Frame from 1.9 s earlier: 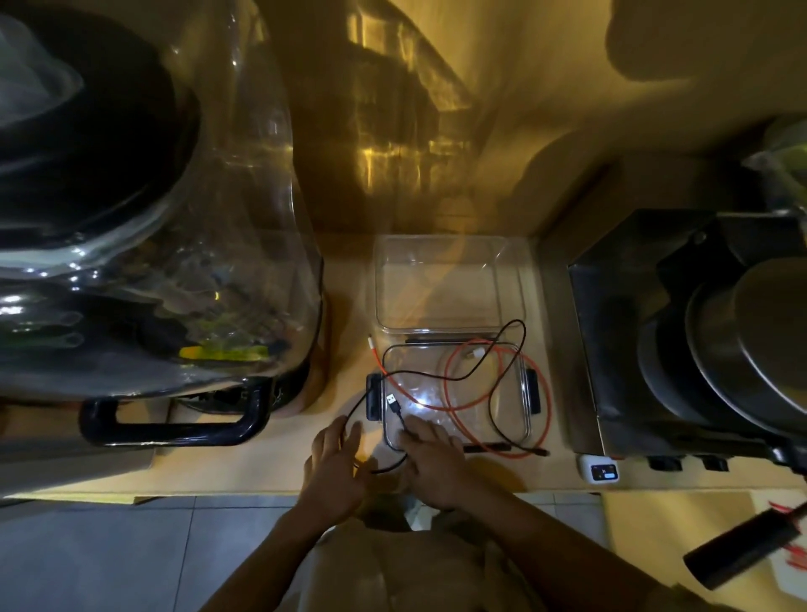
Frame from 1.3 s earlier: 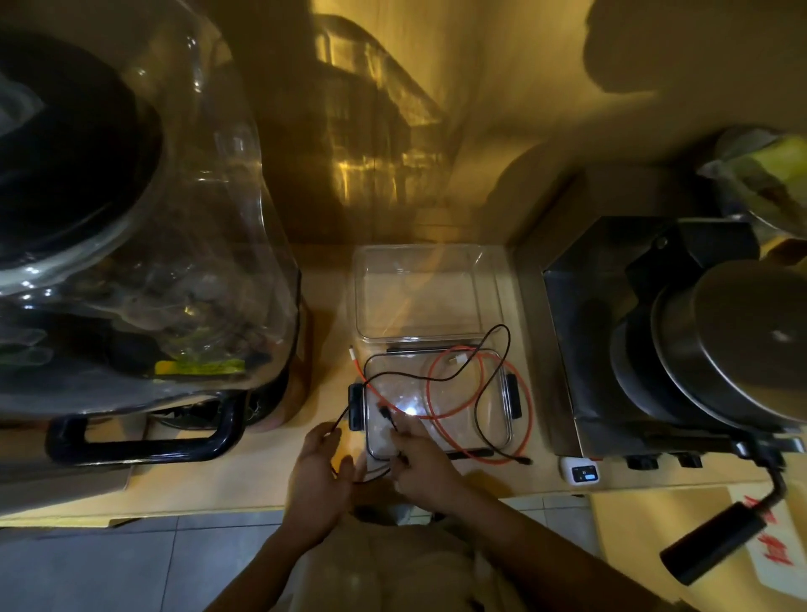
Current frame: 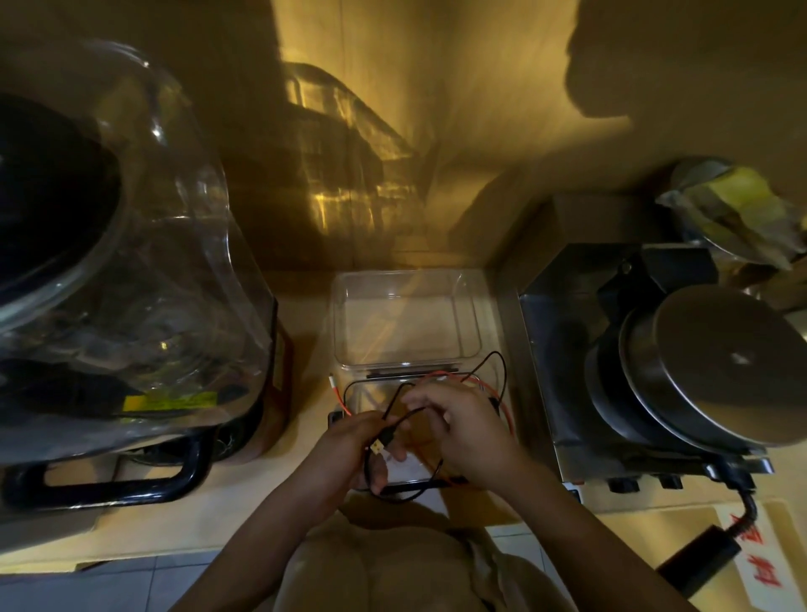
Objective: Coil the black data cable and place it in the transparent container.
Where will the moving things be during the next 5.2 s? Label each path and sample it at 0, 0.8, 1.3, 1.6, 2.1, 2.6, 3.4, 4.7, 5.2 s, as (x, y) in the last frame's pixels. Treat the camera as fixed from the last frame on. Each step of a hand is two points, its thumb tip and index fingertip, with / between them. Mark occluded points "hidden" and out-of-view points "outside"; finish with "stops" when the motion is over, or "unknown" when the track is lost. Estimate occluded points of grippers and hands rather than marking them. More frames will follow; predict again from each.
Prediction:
black data cable: (406, 435) (403, 422) (405, 423) (404, 431) (408, 432) (407, 425) (389, 398) (420, 417) (420, 415)
left hand: (389, 415)/(408, 431) (381, 394)/(368, 438) (374, 393)/(404, 400) (388, 384)/(412, 414) (388, 391)/(396, 417) (380, 374)/(398, 397) (351, 348)/(372, 320) (417, 408)/(428, 447) (385, 373)/(369, 427)
right hand: (429, 405)/(401, 400) (400, 401)/(390, 385) (422, 392)/(426, 406) (415, 400)/(417, 416) (416, 401)/(413, 406) (424, 387)/(410, 388) (444, 435)/(440, 437) (464, 414)/(467, 413) (497, 396)/(483, 388)

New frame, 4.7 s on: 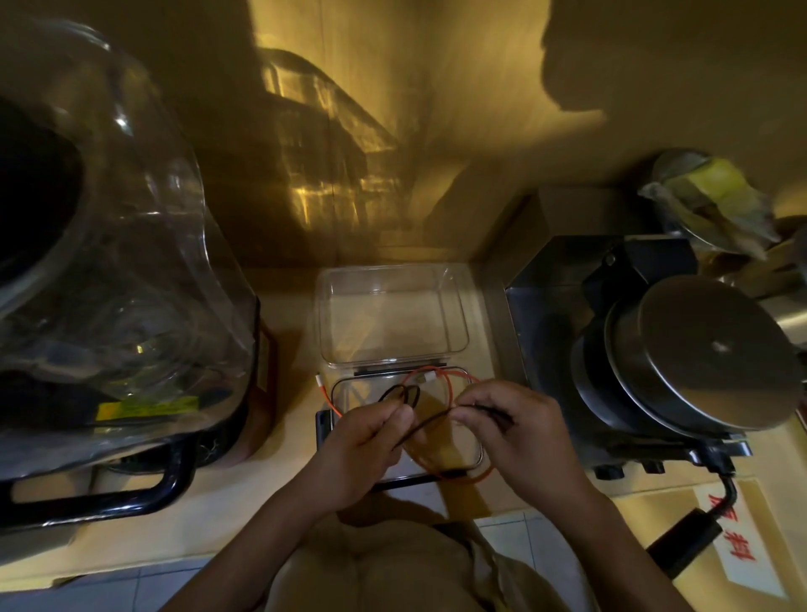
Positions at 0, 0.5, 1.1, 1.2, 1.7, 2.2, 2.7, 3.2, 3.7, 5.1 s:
black data cable: (410, 414) (410, 413) (389, 395) (389, 393) (376, 388) (368, 407) (394, 432) (416, 456) (406, 456) (382, 355)
left hand: (407, 406)/(419, 445) (374, 371)/(359, 427) (336, 357)/(336, 404) (334, 356)/(334, 403) (329, 349)/(344, 383) (380, 380)/(403, 375) (423, 428)/(417, 462) (419, 414)/(391, 461) (391, 398)/(396, 435) (362, 354)/(375, 358)
right hand: (454, 410)/(457, 409) (488, 391)/(473, 383) (495, 391)/(482, 379) (505, 387)/(494, 378) (458, 438)/(456, 440) (414, 469)/(392, 450) (427, 459)/(426, 452) (434, 431)/(434, 422) (428, 406)/(413, 408) (406, 322)/(385, 340)

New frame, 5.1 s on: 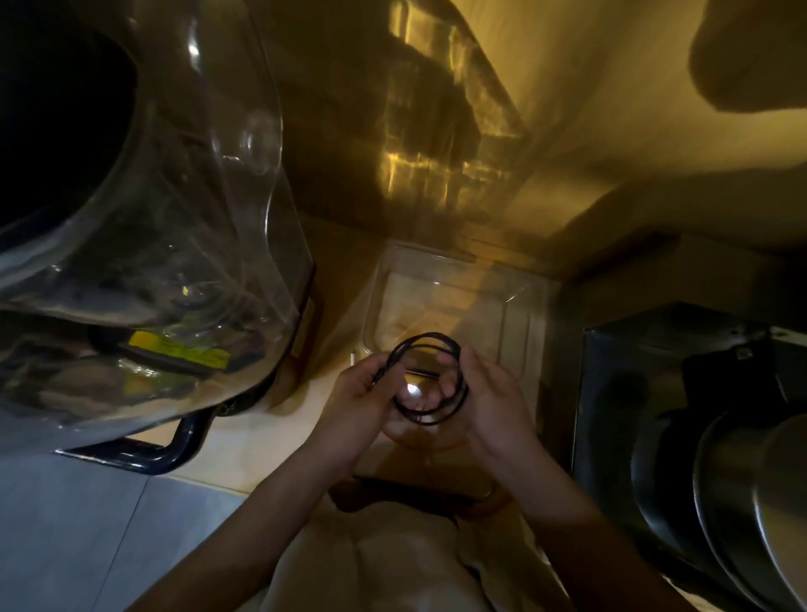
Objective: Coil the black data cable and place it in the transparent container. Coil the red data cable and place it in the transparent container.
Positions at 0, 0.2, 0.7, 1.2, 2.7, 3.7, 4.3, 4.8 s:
black data cable: (425, 377) (424, 354) (431, 316) (419, 299) (405, 296) stops
red data cable: (426, 442) (426, 442) (426, 442) (426, 442) (426, 442) (426, 442) (426, 442) (449, 445)
left hand: (404, 367)/(416, 373) (400, 340)/(418, 343) (394, 310)/(405, 316) (412, 311)/(413, 310) (399, 311)/(413, 310) (384, 331)/(410, 334) (373, 398)/(391, 399) (412, 424)/(418, 415)
right hand: (463, 346)/(434, 356) (465, 333)/(437, 350) (462, 312)/(445, 311) (443, 293)/(434, 296) (435, 312)/(428, 295) (465, 312)/(447, 319) (458, 427)/(445, 422) (408, 465)/(404, 467)

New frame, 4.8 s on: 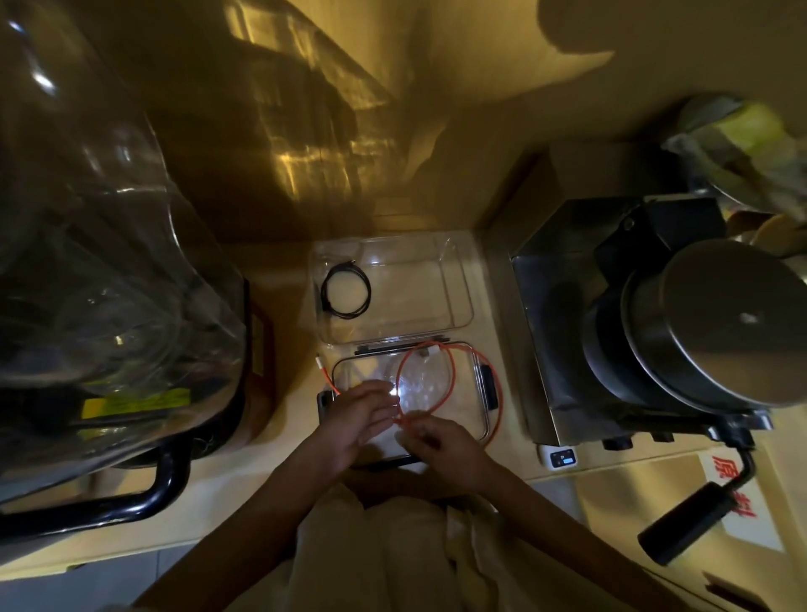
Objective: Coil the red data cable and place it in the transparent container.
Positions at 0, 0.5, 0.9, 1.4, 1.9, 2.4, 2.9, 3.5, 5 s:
red data cable: (431, 399) (429, 403) (414, 399) (409, 415) (443, 395) (484, 427) (492, 433) (467, 409) (503, 368)
left hand: (393, 396)/(396, 387) (400, 403)/(405, 400) (375, 345)/(399, 375) (364, 330)/(391, 328) (433, 420)/(454, 430) (405, 457)/(419, 466) (372, 451)/(410, 454) (428, 372)/(439, 376) (462, 405)/(473, 372)
right hand: (402, 433)/(400, 437) (410, 447)/(401, 448) (421, 448)/(419, 463) (433, 470)/(430, 484) (469, 391)/(436, 363) (553, 335)/(539, 314) (562, 330)/(544, 315) (475, 379)/(456, 403) (583, 319)/(549, 325)

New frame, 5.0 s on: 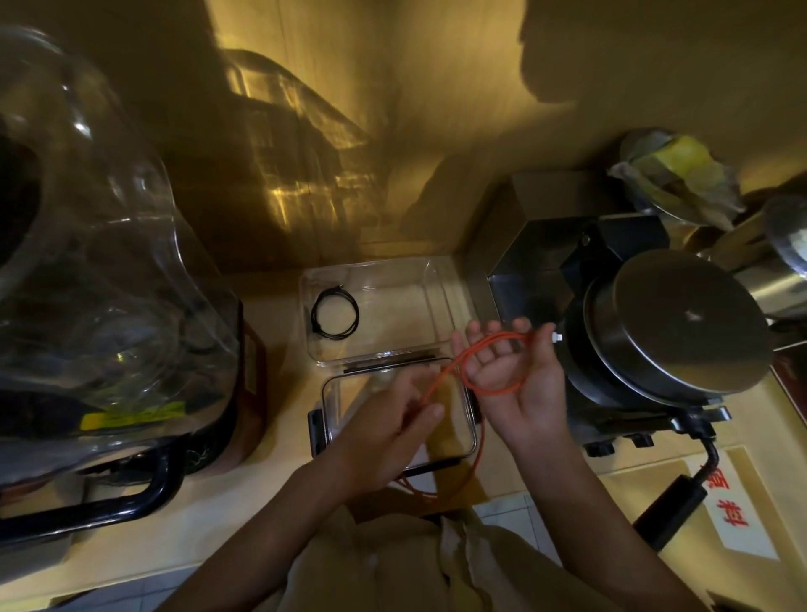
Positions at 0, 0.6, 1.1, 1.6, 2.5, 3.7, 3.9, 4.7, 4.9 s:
red data cable: (479, 372) (514, 354) (518, 355) (487, 372) (473, 404) (528, 349) (520, 352) (510, 364) (505, 370)
left hand: (440, 403)/(448, 372) (388, 427)/(396, 432) (385, 380)/(405, 379) (457, 367)/(466, 366) (459, 323)/(447, 326) (354, 399)/(354, 399) (342, 392)/(344, 395) (390, 407)/(394, 417) (412, 408)/(416, 418)
right hand: (546, 321)/(514, 326) (613, 315)/(575, 306) (616, 301)/(569, 283) (526, 306)/(478, 305) (460, 361)/(424, 333) (556, 312)/(536, 298) (547, 318)/(530, 302) (548, 321)/(520, 307) (536, 324)/(504, 310)

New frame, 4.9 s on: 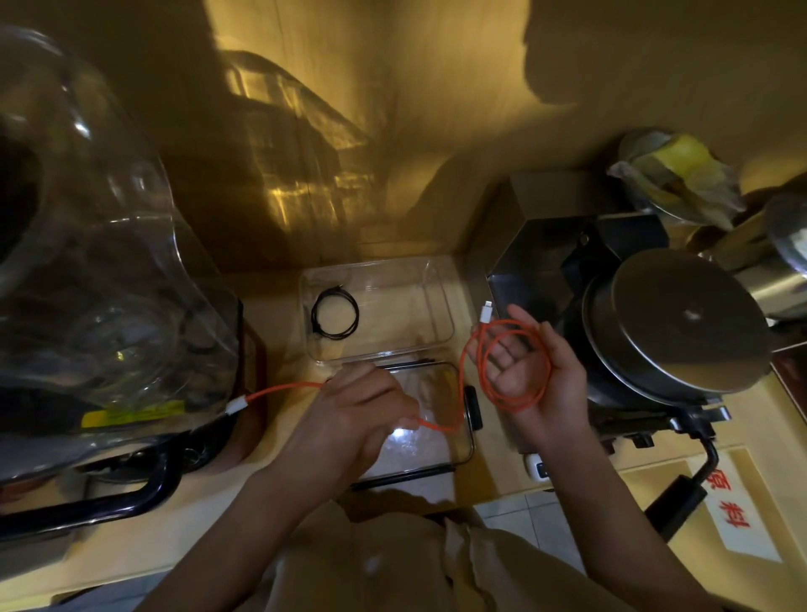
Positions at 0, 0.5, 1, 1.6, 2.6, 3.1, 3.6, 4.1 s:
red data cable: (502, 368) (493, 380) (484, 399) (456, 431) (484, 390) (475, 377) (470, 359) (463, 332)
left hand: (409, 407)/(413, 416) (470, 411)/(479, 416) (477, 381)/(481, 384) (471, 360)/(449, 356) (357, 380)/(371, 371) (413, 379)/(421, 341) (443, 408)/(458, 399) (466, 368)/(460, 357)
right hand: (534, 323)/(502, 310) (521, 332)/(482, 324) (489, 339)/(444, 335) (449, 372)/(407, 369) (505, 337)/(464, 339) (494, 336)/(458, 327) (495, 314)/(462, 302) (480, 285)/(445, 282)

